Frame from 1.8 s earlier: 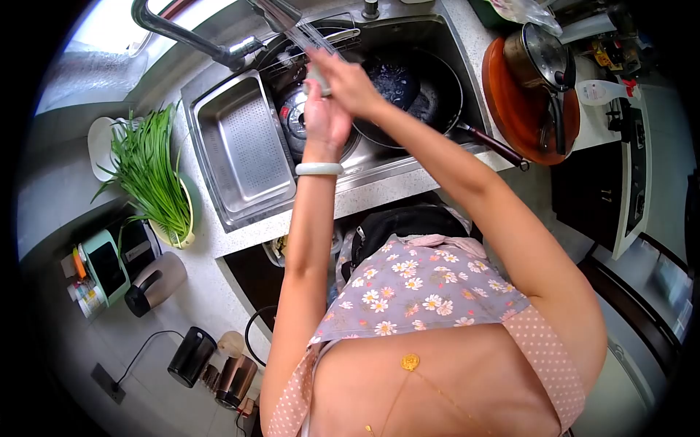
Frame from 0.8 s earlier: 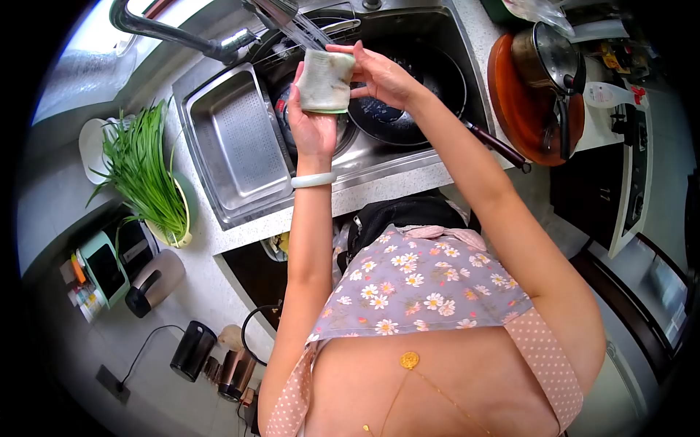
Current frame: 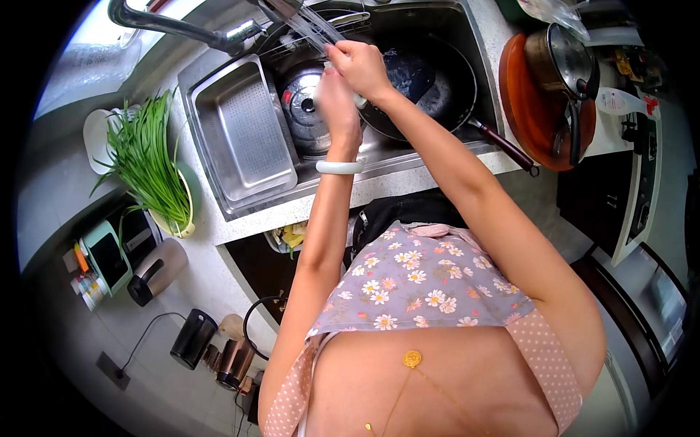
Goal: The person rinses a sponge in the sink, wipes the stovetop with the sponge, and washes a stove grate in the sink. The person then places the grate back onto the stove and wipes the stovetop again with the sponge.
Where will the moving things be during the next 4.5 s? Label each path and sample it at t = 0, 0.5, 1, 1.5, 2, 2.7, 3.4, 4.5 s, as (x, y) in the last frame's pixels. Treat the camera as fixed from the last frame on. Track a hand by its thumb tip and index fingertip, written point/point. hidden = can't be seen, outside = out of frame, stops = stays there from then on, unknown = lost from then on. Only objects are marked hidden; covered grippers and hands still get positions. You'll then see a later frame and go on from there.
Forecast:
pale green sponge cloth: (348, 87) (347, 93) (344, 87) (342, 75) (328, 56) (323, 37) (310, 34) (301, 31)
left hand: (326, 70)/(343, 70) (314, 60)/(332, 57) (315, 60)/(333, 60) (314, 54)/(331, 50) (281, 57)/(303, 44) (313, 30)/(301, 27) (275, 59)/(293, 45) (268, 35)/(307, 15)
right hand: (326, 51)/(335, 61) (315, 48)/(322, 55) (315, 45)/(323, 52) (320, 32)/(328, 45) (357, 19)/(348, 34) (333, 11)/(308, 15) (335, 1)/(296, 18) (295, 27)/(280, 45)

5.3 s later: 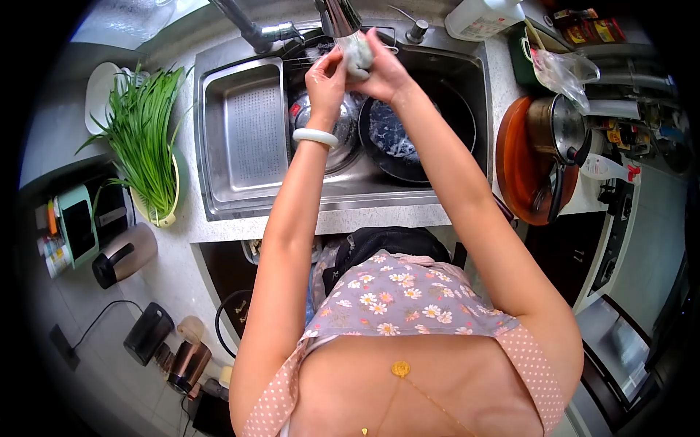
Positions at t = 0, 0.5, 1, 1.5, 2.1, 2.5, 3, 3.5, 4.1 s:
pale green sponge cloth: (355, 56) (355, 55) (340, 51) (345, 52) (354, 59) (353, 54) (355, 51) stops
left hand: (348, 59)/(348, 55) (314, 79)/(311, 76) (309, 64)/(324, 61) (310, 57)/(350, 45) (295, 57)/(333, 47) (319, 40)/(344, 32) (350, 33)/(362, 31) (334, 35)/(352, 33) (340, 50)/(366, 48)
right hand: (367, 33)/(340, 31) (355, 26)/(351, 44) (356, 25)/(336, 33) (368, 27)/(335, 30) (357, 32)/(353, 40) (360, 37)/(350, 36) (364, 31)/(355, 24) (357, 42)/(350, 40) (348, 52)/(359, 36)

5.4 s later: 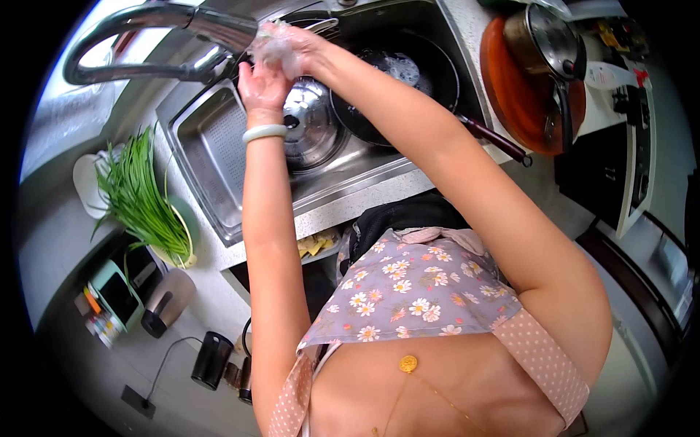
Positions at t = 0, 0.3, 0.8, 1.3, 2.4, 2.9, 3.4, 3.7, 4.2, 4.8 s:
pale green sponge cloth: (277, 50) (274, 57) (284, 43) (286, 51) (402, 121) (601, 208) (610, 222) (639, 227) (642, 165) (648, 155)
left hand: (241, 62)/(268, 39) (224, 71)/(250, 51) (209, 78)/(232, 52) (201, 86)/(229, 60) (394, 130)/(377, 105) (605, 205)/(608, 194) (632, 177)/(635, 167) (641, 169)/(643, 160) (645, 164)/(642, 154) (648, 137)/(647, 131)
right hand: (264, 25)/(257, 36) (278, 32)/(256, 41) (279, 23)/(266, 42) (293, 20)/(260, 37) (409, 103)/(399, 98) (612, 211)/(600, 197) (617, 229)/(611, 219) (641, 226)/(639, 228) (642, 162)/(642, 158) (646, 150)/(648, 147)

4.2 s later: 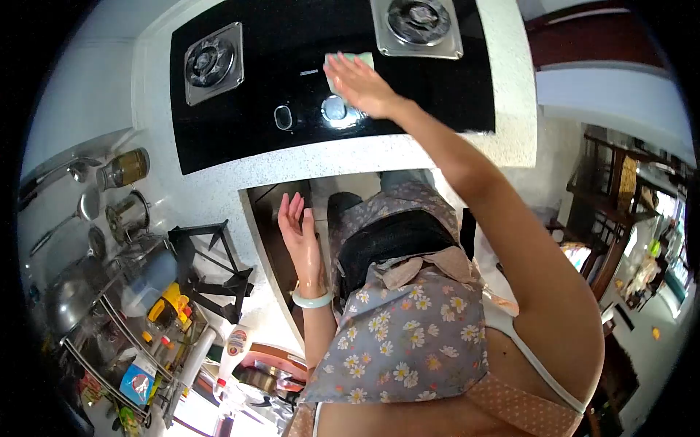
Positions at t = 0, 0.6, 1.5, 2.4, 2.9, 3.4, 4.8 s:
pale green sponge cloth: (348, 70) (321, 4) (217, 15) (233, 5) (171, 64) (176, 75) (189, 113)
left hand: (304, 211)/(287, 198) (234, 152)/(222, 143) (208, 132)/(202, 124) (206, 136)/(203, 126) (194, 148)/(190, 139) (185, 165)/(178, 157) (200, 180)/(195, 173)
right hand: (334, 85)/(329, 61) (305, 21)/(295, 8) (217, 28)/(209, 22) (216, 18)/(213, 9) (159, 89)/(159, 70) (161, 95)/(164, 66) (196, 134)/(183, 113)

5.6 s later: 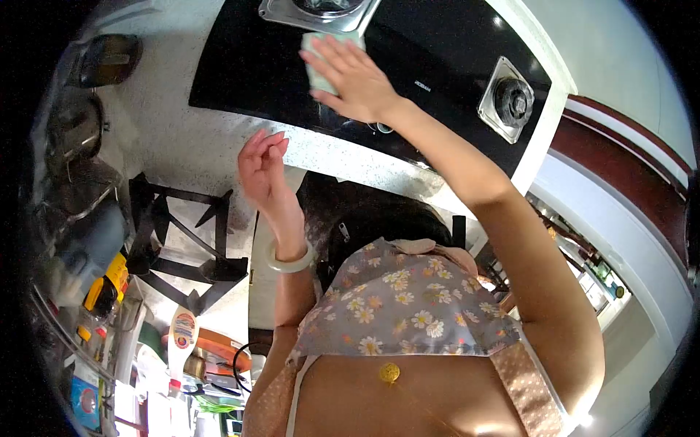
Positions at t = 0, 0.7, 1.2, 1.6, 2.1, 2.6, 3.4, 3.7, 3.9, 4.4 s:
pale green sponge cloth: (331, 61) (447, 63) (460, 74) (472, 74) (455, 104) (415, 91) (396, 146) (313, 142) (304, 142) (395, 59)
left hand: (273, 148)/(265, 132) (324, 151)/(317, 131) (346, 158)/(339, 139) (349, 161)/(343, 141) (354, 141)/(351, 121) (362, 134)/(361, 113) (357, 198)/(351, 178) (350, 230)/(337, 208) (326, 236)/(314, 211) (286, 239)/(277, 212)
right hand: (313, 91)/(306, 51) (420, 68)/(424, 41) (437, 86)/(441, 59) (459, 83)/(465, 58) (447, 121)/(437, 98) (403, 113)/(404, 83) (379, 172)/(380, 147) (310, 167)/(303, 143) (303, 162)/(294, 143) (392, 73)/(399, 60)

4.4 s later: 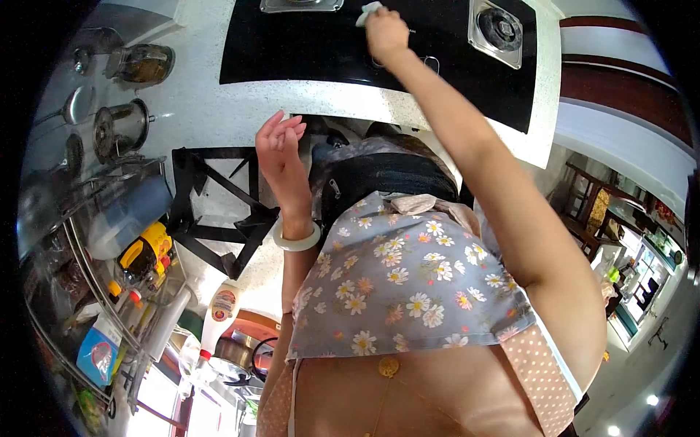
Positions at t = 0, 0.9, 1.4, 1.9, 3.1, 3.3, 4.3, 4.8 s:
pale green sponge cloth: (370, 14) (490, 85) (522, 80) (527, 73) (533, 50) (531, 68) (540, 70) (544, 71)
left hand: (291, 130)/(284, 113) (370, 88)/(368, 74) (446, 91)/(439, 69) (488, 76)/(481, 51) (471, 76)/(468, 55) (470, 76)/(468, 55) unknown
right hand: (372, 24)/(374, 14) (481, 101)/(486, 82) (514, 91)/(514, 74) (523, 83)/(526, 66) (532, 63)/(531, 49) (532, 76)/(530, 62) (543, 27)/(543, 21) (540, 83)/(545, 68)

